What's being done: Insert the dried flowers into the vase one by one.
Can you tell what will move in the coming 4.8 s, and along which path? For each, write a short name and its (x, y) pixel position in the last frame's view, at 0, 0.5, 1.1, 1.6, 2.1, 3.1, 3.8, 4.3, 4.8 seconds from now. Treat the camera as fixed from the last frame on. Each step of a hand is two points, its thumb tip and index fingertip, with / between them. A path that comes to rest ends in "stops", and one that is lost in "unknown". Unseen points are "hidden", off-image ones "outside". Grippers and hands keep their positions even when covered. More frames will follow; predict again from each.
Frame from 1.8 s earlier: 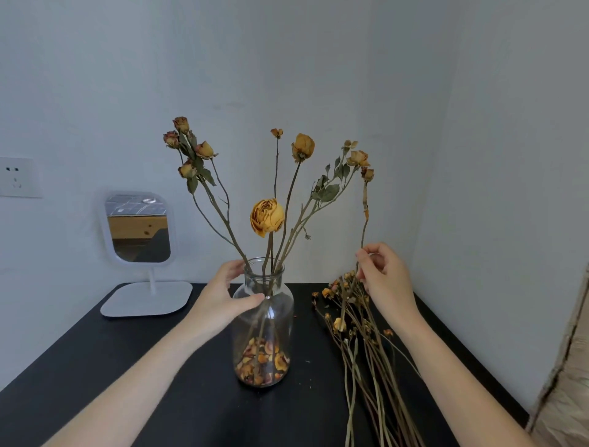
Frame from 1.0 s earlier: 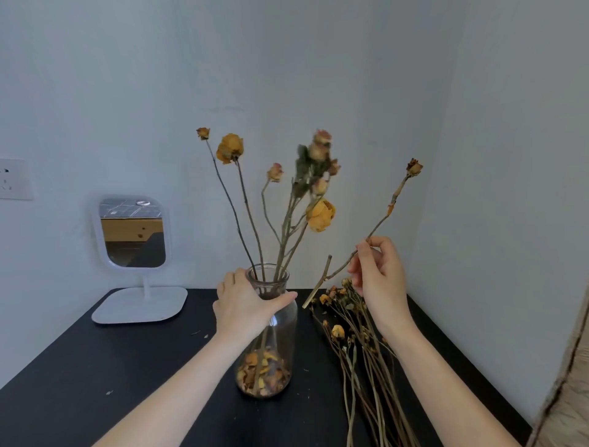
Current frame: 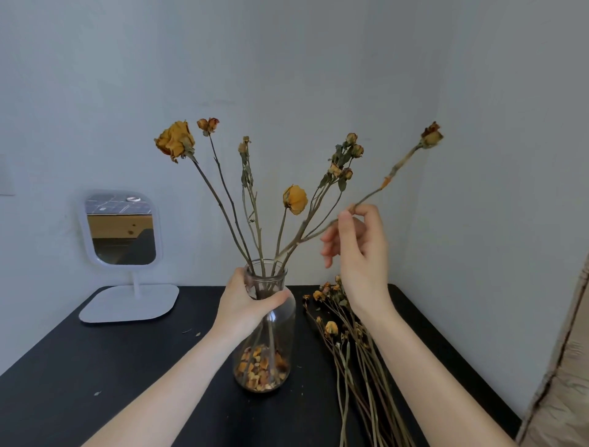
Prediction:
short crooked dried rosebud stem: (354, 207) (272, 232) (257, 266) stops
long dried stem with small orange bloom: hidden hidden hidden hidden (340, 358) (352, 309) (259, 134) (231, 104) (267, 193)
leafy dried pale rose spray: hidden hidden hidden hidden (365, 348) (385, 320) (361, 285) (347, 279) (346, 275)
left hand: (292, 292)/(263, 272) (291, 289)/(256, 272) (280, 296)/(243, 274) (343, 364)/(335, 365) (333, 347)/(331, 363) (357, 303)/(363, 308) (259, 172)/(270, 178) (230, 111)/(240, 119) (267, 216)/(269, 220)
right hand: (340, 214)/(333, 216) (272, 247)/(271, 242) (312, 267)/(309, 266) (373, 335)/(373, 335) (363, 339)/(368, 353) (379, 298)/(375, 305) (357, 269)/(353, 271) (343, 263)/(340, 268) (341, 263)/(340, 269)

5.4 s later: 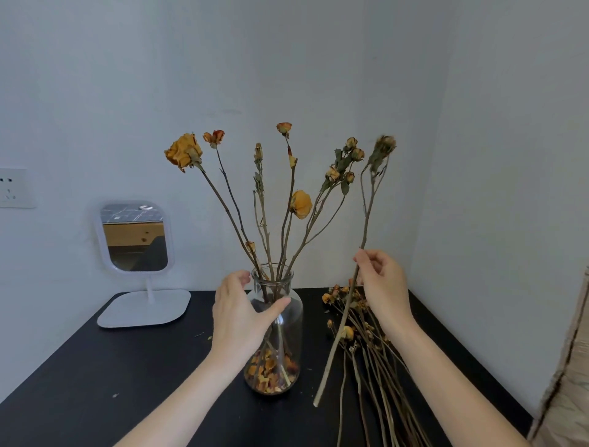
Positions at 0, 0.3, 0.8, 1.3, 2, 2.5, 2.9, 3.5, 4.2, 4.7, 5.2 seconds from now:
clear glass vase: (277, 336) (274, 336) (274, 335) (274, 336) (274, 334) (273, 335) (268, 328) stops
leafy dried pale rose spray: (359, 263) (380, 215) (407, 182) (315, 166) (289, 226) (290, 230) (294, 223) stops
short dried rosebud stem: hidden hidden hidden hidden hidden hidden hidden (359, 383) (353, 382) (348, 363) (219, 334)
branched dried orange rosebud spray: hidden hidden hidden hidden hidden hidden hidden (380, 358) (385, 357) (386, 328) (357, 298)
left hand: (287, 299)/(254, 273) (296, 294)/(274, 270) (293, 285)/(257, 274) (296, 286)/(265, 277) (295, 286)/(264, 279) (298, 286)/(269, 268) (304, 355)/(293, 344) (366, 356)/(353, 368) (354, 348)/(350, 365) (348, 330)/(352, 341) (206, 309)/(225, 317)
right hand: (359, 250)/(350, 255) (374, 217)/(361, 224) (396, 185)/(384, 191) (300, 191)/(300, 196) (272, 243)/(275, 251) (277, 250)/(277, 246) (346, 277)/(345, 275) (373, 348)/(377, 351) (379, 347)/(383, 351) (379, 309)/(377, 312) (351, 287)/(349, 288)

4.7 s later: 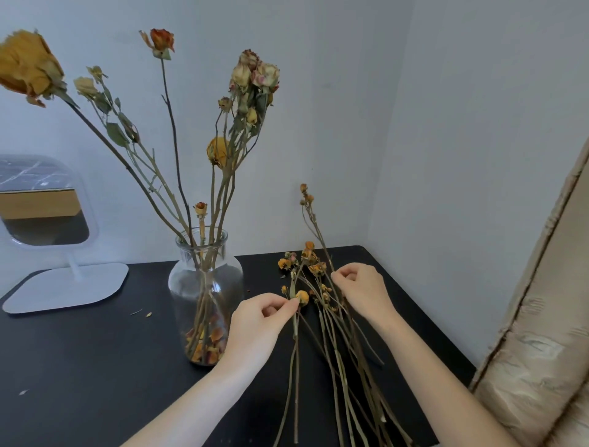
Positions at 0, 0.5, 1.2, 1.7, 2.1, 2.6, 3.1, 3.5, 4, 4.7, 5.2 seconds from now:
leafy dried pale rose spray: (227, 180) (227, 180) (227, 180) (227, 180) (227, 180) (230, 175) (181, 171) (185, 170) (167, 169) stops
short dried rosebud stem: (295, 332) (124, 319) (77, 159) (172, 218) (182, 246) hidden hidden hidden hidden hidden hidden
branched dried orange rosebud spray: (339, 290) (307, 262) (301, 254) (297, 259) (297, 263) (299, 255) (302, 231) (310, 167) (309, 94) (233, 179) (226, 185)
left hand: (295, 297)/(300, 308) (105, 290)/(129, 298) (63, 152)/(88, 155) (170, 205)/(178, 205) (171, 253)/(152, 243) (233, 225)/(205, 214) (218, 231)/(223, 225) (222, 225)/(222, 227) (210, 220)/(219, 225) (209, 219)/(212, 221) (208, 219)/(212, 221)
right hand: (332, 272)/(330, 276) (300, 251)/(298, 252) (295, 252)/(295, 250) (293, 256)/(290, 255) (290, 255)/(288, 256) (292, 246)/(289, 245) (298, 223)/(295, 221) (307, 166)/(299, 168) (299, 100)/(285, 106) (220, 197)/(220, 204) (218, 185)/(214, 192)

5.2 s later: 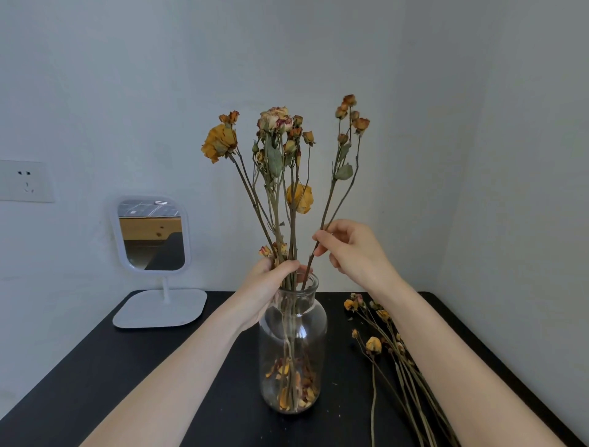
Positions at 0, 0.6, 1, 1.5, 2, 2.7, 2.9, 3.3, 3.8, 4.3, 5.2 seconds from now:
leafy dried pale rose spray: (276, 217) (280, 226) (291, 228) stops
branched dried orange rosebud spray: (322, 230) (324, 249) (329, 244) stops
dried yellow rose on pale stem: (374, 396) (374, 396) (374, 396) (371, 429) (364, 424) (361, 399) (363, 338) (295, 241) (287, 247) (332, 239) (274, 271)
thin dark stem with orange bud: hidden hidden (400, 399) (400, 399) (400, 391) (428, 363) (420, 346) (401, 345) (392, 345) (380, 340) (384, 302)
left hand: (300, 260)/(300, 261) (306, 275)/(289, 259) (324, 415)/(315, 402) (381, 383)/(366, 386) (377, 379)/(371, 394) (376, 365)/(371, 380) (374, 339)/(363, 355) (302, 247)/(312, 248) (289, 243)/(300, 239) (339, 239)/(327, 237) (312, 316)/(267, 284)
right hand: (315, 230)/(311, 236) (321, 251)/(319, 249) (375, 305)/(368, 298) (425, 369)/(420, 364) (384, 386)/(391, 384) (418, 331)/(412, 340) (412, 321)/(404, 327) (393, 308)/(386, 310) (382, 308)/(376, 312) (373, 304)/(365, 307) (380, 277)/(371, 282)

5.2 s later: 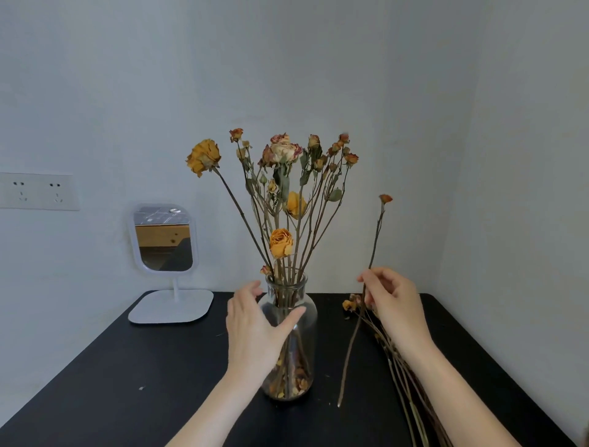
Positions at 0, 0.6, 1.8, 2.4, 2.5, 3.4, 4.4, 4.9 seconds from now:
clear glass vase: (291, 341) (281, 334) (278, 331) (282, 328) stops
thin dark stem with orange bud: (364, 295) (371, 199) (281, 262) (284, 254) stops
dried pink rose spray: hidden hidden hidden hidden hidden (394, 360) (391, 339) (391, 351)
short thin stem with small yellow bud: hidden hidden hidden hidden hidden (419, 370) (425, 346) (422, 365)
left hand: (301, 309)/(261, 281) (295, 298)/(283, 271) (295, 299)/(283, 274) (276, 308)/(245, 286) (271, 333)/(245, 311) (398, 345)/(392, 360) (387, 316)/(394, 327) (389, 324)/(395, 337)
right hand: (362, 273)/(353, 277) (363, 205)/(345, 211) (273, 250)/(278, 260) (317, 278)/(323, 289) (345, 290)/(349, 301) (407, 353)/(414, 362) (421, 337)/(419, 346) (419, 357)/(418, 366)

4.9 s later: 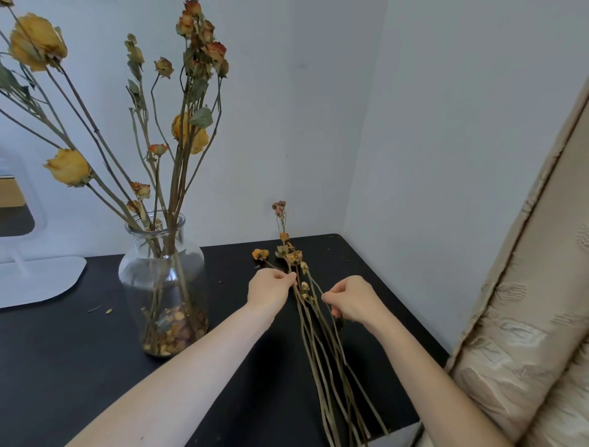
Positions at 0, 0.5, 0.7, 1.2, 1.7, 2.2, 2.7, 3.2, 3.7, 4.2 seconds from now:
dried pink rose spray: (296, 295) (296, 294) (291, 283) (159, 182) outside (105, 84) (132, 170) stops
short thin stem with small yellow bud: (326, 302) (329, 304) (327, 281) (291, 260) (271, 252) (269, 255) (266, 258) (233, 182) (168, 162) (149, 194)
left hand: (294, 269)/(300, 281) (293, 262)/(298, 276) (294, 249)/(298, 262) (156, 213)/(177, 225) outside (104, 105)/(114, 128) (135, 146)/(137, 173) (138, 258)/(94, 243) (178, 243)/(158, 218) (176, 250)/(162, 225)
right hand: (323, 296)/(322, 304) (324, 295)/(326, 309) (322, 270)/(322, 284) (288, 246)/(284, 256) (265, 239)/(263, 245) (260, 241)/(258, 246) (256, 243)/(256, 249) (230, 178)/(225, 182) (159, 152)/(163, 151) (144, 185)/(151, 179)

